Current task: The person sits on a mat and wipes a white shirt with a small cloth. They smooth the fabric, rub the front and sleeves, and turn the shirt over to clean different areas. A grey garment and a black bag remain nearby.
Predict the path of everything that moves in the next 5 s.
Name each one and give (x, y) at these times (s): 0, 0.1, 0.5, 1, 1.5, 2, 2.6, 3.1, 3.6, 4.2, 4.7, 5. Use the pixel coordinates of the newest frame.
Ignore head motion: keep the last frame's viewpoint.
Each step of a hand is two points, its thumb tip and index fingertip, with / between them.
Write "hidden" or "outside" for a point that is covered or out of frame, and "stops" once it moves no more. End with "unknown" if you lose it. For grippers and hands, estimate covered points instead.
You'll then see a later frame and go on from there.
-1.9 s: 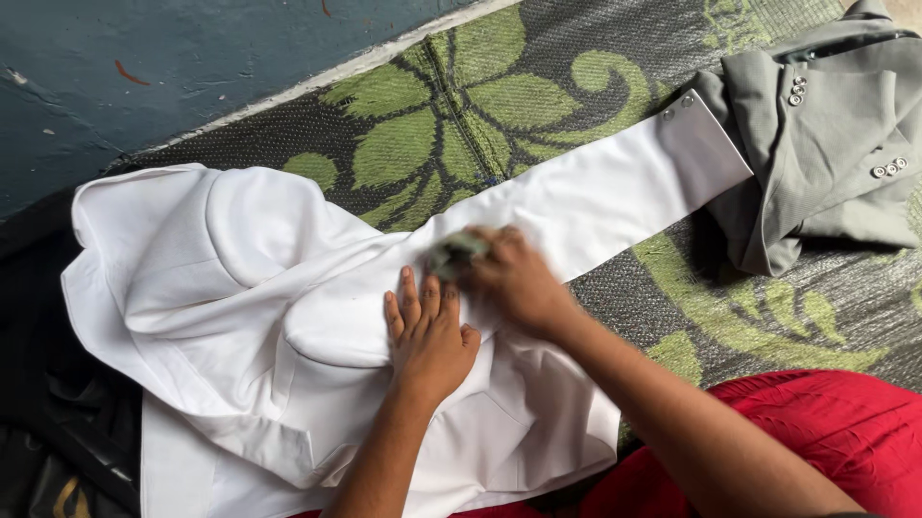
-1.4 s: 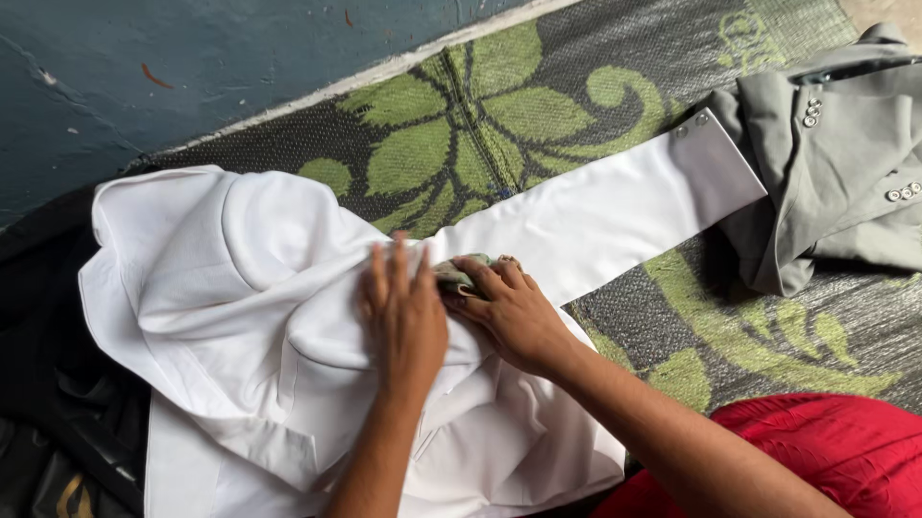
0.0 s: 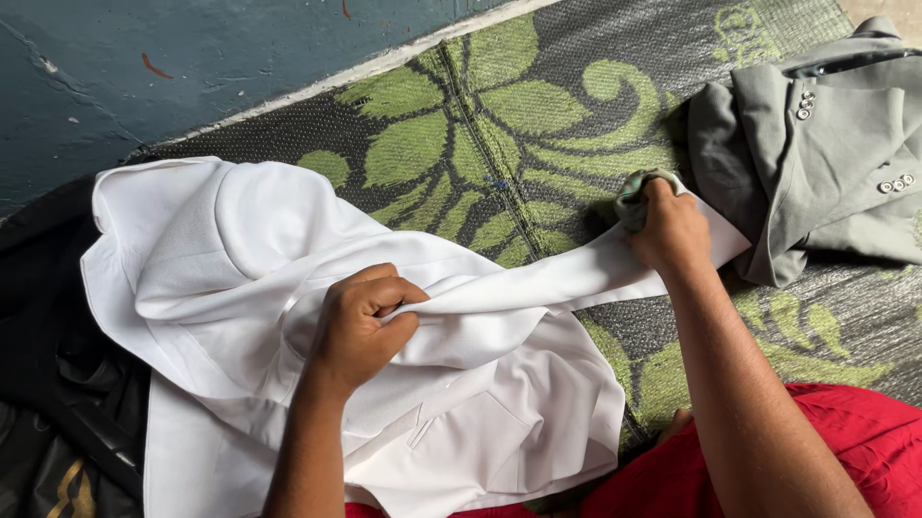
small green cloth: (640, 196) (648, 191) (602, 243) (676, 150) (608, 191) (624, 193) (628, 190) (589, 198) (533, 215) (600, 176) (518, 281) (610, 223)
left hand: (407, 315)/(421, 302) (400, 314)/(414, 302) (397, 315)/(413, 306) (358, 296)/(376, 286) (473, 338)/(461, 334) (444, 324)/(465, 259) (438, 349)/(485, 322) stops
right hand: (632, 233)/(649, 192) (642, 223)/(657, 190) (624, 280)/(609, 218) (651, 185)/(684, 132) (613, 213)/(603, 180) (621, 209)/(601, 185) (619, 210)/(610, 185) (580, 225)/(567, 208) (550, 228)/(535, 229) (599, 189)/(595, 189) (551, 302)/(535, 292) (620, 245)/(598, 242)

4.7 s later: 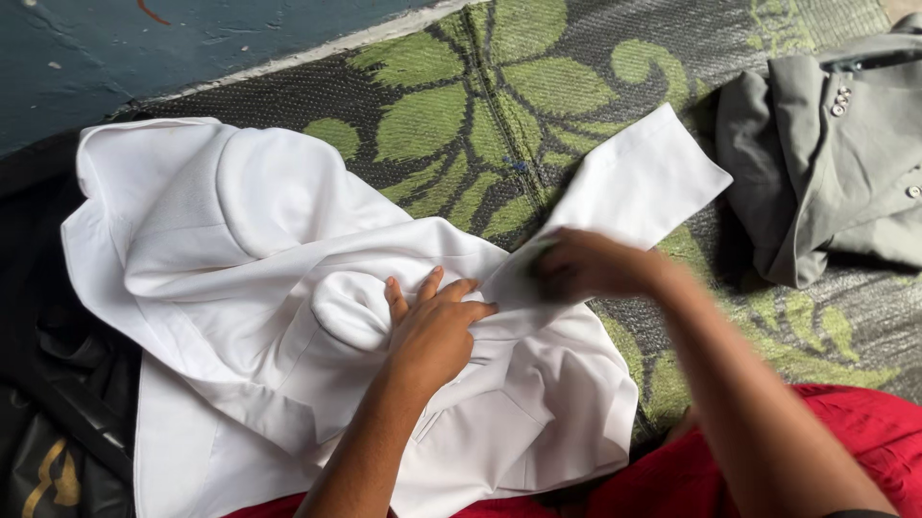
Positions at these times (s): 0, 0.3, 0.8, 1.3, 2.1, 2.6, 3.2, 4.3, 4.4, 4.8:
white jacket-style shirt: (372, 295) (371, 297) (369, 295) (371, 297) (371, 292) (367, 294) (367, 297) (362, 313) (374, 316) (387, 314)
small green cloth: (530, 269) (629, 213) (643, 187) (679, 157) (521, 248) (574, 215) (551, 248) (555, 195) (506, 209) (498, 258)
left hand: (450, 335)/(493, 313) (450, 333)/(493, 310) (448, 333)/(492, 308) (452, 333)/(492, 309) (453, 330)/(489, 308) (452, 331)/(492, 305) (450, 332)/(488, 309) (340, 318)/(313, 262) (353, 318)/(336, 259) (363, 330)/(333, 306)
right hand: (563, 292)/(547, 281) (637, 237)/(614, 232) (640, 226)/(630, 209) (652, 186)/(652, 165) (549, 260)/(531, 247) (586, 244)/(568, 228) (580, 280)/(563, 268) (554, 238)/(559, 220) (505, 265)/(500, 240) (517, 279)/(511, 269)

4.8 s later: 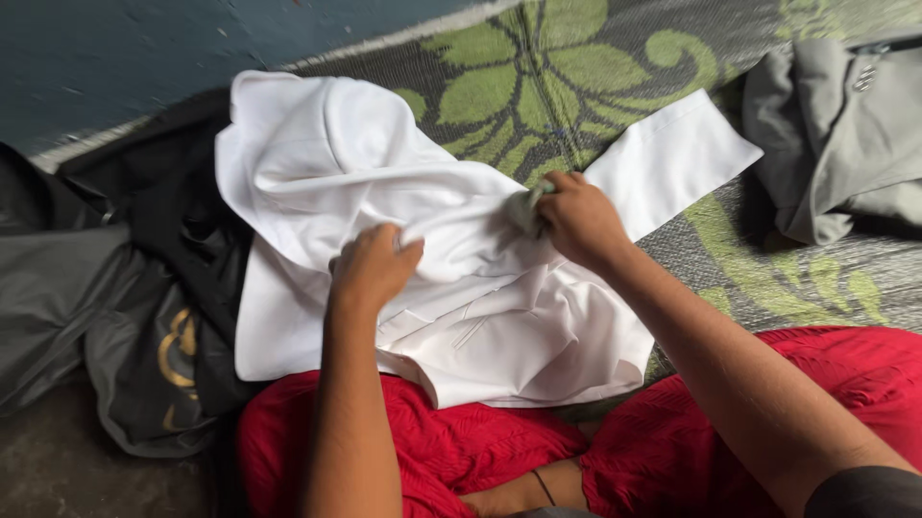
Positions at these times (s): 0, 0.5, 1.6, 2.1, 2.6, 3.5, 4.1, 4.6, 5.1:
white jacket-style shirt: (439, 245) (446, 273) (443, 338) (469, 349) (489, 326) (369, 228) (488, 227) (576, 166) (547, 172)
small green cloth: (530, 209) (493, 316) (607, 290) (646, 311) (497, 212) (628, 40) (675, 230) (900, 145) (581, 231)
left hand: (421, 250)/(400, 235) (485, 382)/(487, 370) (636, 501)/(621, 497) (478, 292)/(465, 282) (289, 229)/(263, 209) outside (410, 310)/(348, 257) (334, 250)/(265, 221) (365, 231)/(356, 178)
right hand: (545, 226)/(541, 219) (516, 339)/(517, 330) (583, 338)/(605, 314) (609, 366)/(647, 332) (478, 268)/(475, 226) (511, 113)/(480, 68) (664, 203)/(658, 199) (848, 117)/(855, 117) (580, 328)/(591, 245)

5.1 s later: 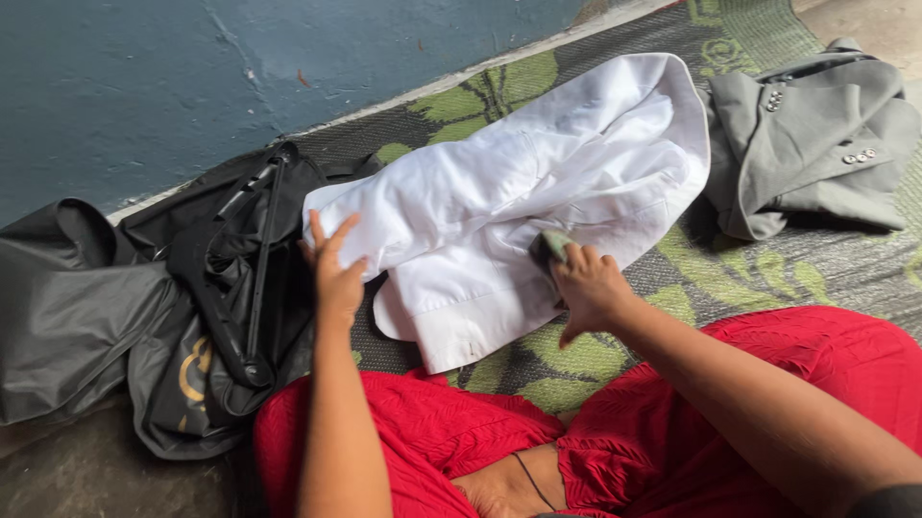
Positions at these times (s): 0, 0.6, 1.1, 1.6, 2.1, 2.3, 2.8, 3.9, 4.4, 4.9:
white jacket-style shirt: (511, 201) (499, 188) (512, 189) (503, 213) (500, 189) (505, 183) (445, 191) (493, 197) (280, 157) (251, 164)
small green cloth: (550, 249) (609, 146) (617, 151) (690, 135) (644, 164) (567, 253) (684, 164) (650, 294) (634, 169) (685, 17)
left hand: (366, 261)/(357, 219) (462, 351)/(385, 286) (447, 313)/(444, 288) (355, 333)/(359, 294) (375, 263)/(314, 259) (408, 281)/(366, 289) (222, 245)/(213, 234) (406, 200)/(417, 174) unknown
right hand: (560, 335)/(561, 260) (593, 189)/(607, 174) (596, 192)/(613, 178) (697, 194)/(693, 156) (626, 196)/(649, 173) (560, 271)/(569, 206) (669, 152)/(669, 133) (630, 242)/(630, 244) (570, 125)/(608, 96) outside

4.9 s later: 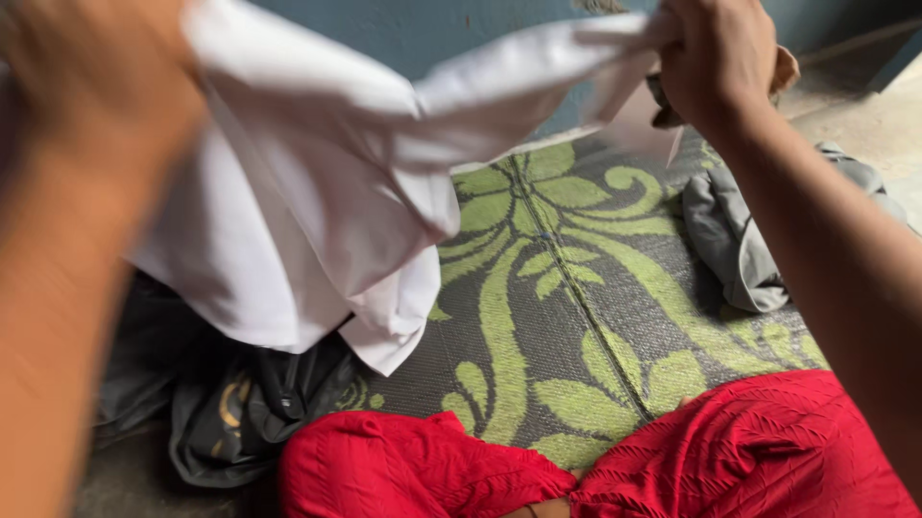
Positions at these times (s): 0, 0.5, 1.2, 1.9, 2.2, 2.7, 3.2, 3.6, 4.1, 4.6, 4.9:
white jacket-style shirt: (331, 180) (412, 288) (398, 282) (406, 295) (395, 277) (398, 287) (405, 279) (394, 290) (403, 286) (407, 291) (397, 295)
small green cloth: (677, 98) (719, 299) (674, 278) (657, 280) (720, 203) (723, 281) (678, 246) (697, 238) (679, 225) (589, 269) (593, 237)
left hand: (190, 17)/(189, 7) (474, 284)/(462, 251) (398, 271)/(392, 267) (445, 307)/(427, 324) (344, 223)/(355, 217) (382, 357)/(379, 344) (397, 250)/(352, 243) (344, 315)/(302, 277) (390, 307)/(363, 253) (446, 338)/(412, 292) (421, 316)/(393, 296)
right hand: (668, 37)/(661, 22) (689, 263)/(690, 261) (683, 244)/(680, 251) (638, 245)/(656, 242) (746, 164)/(738, 173) (712, 246)/(722, 245) (658, 194)/(684, 186) (693, 196)/(714, 200) (653, 178)/(679, 152) (575, 279)/(589, 252) (582, 243)/(596, 214)

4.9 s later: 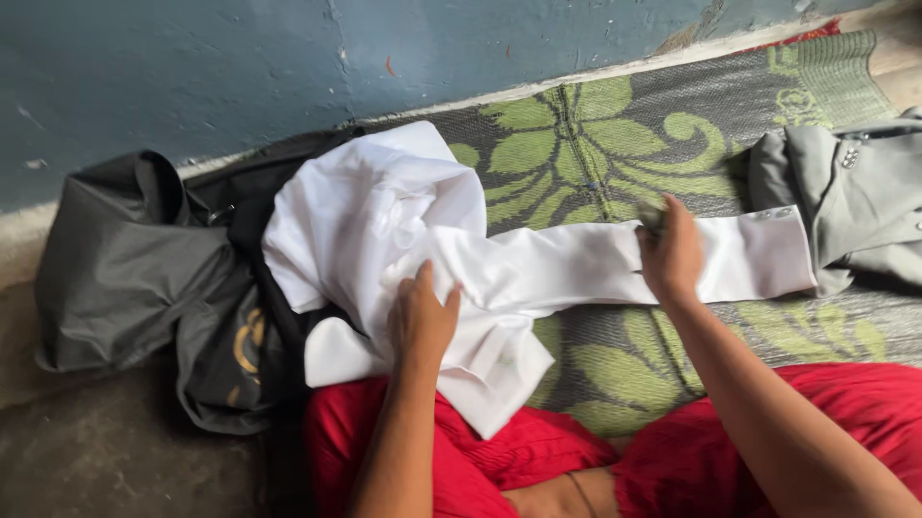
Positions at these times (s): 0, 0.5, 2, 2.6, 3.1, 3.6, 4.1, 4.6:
small green cloth: (651, 226) (456, 277) (483, 277) (472, 262) (711, 284) (636, 287) (574, 291) (614, 262)
left hand: (457, 291)/(427, 266) (442, 263)/(426, 237) (448, 262)/(440, 247) (444, 252)/(438, 232) (439, 253)/(445, 239) stops
right hand: (637, 230)/(659, 200) (468, 292)/(443, 262) (498, 301)/(485, 262) (500, 285)/(481, 255) (717, 297)/(714, 277) (631, 302)/(632, 288) (580, 311)/(574, 292) (610, 287)/(600, 273)

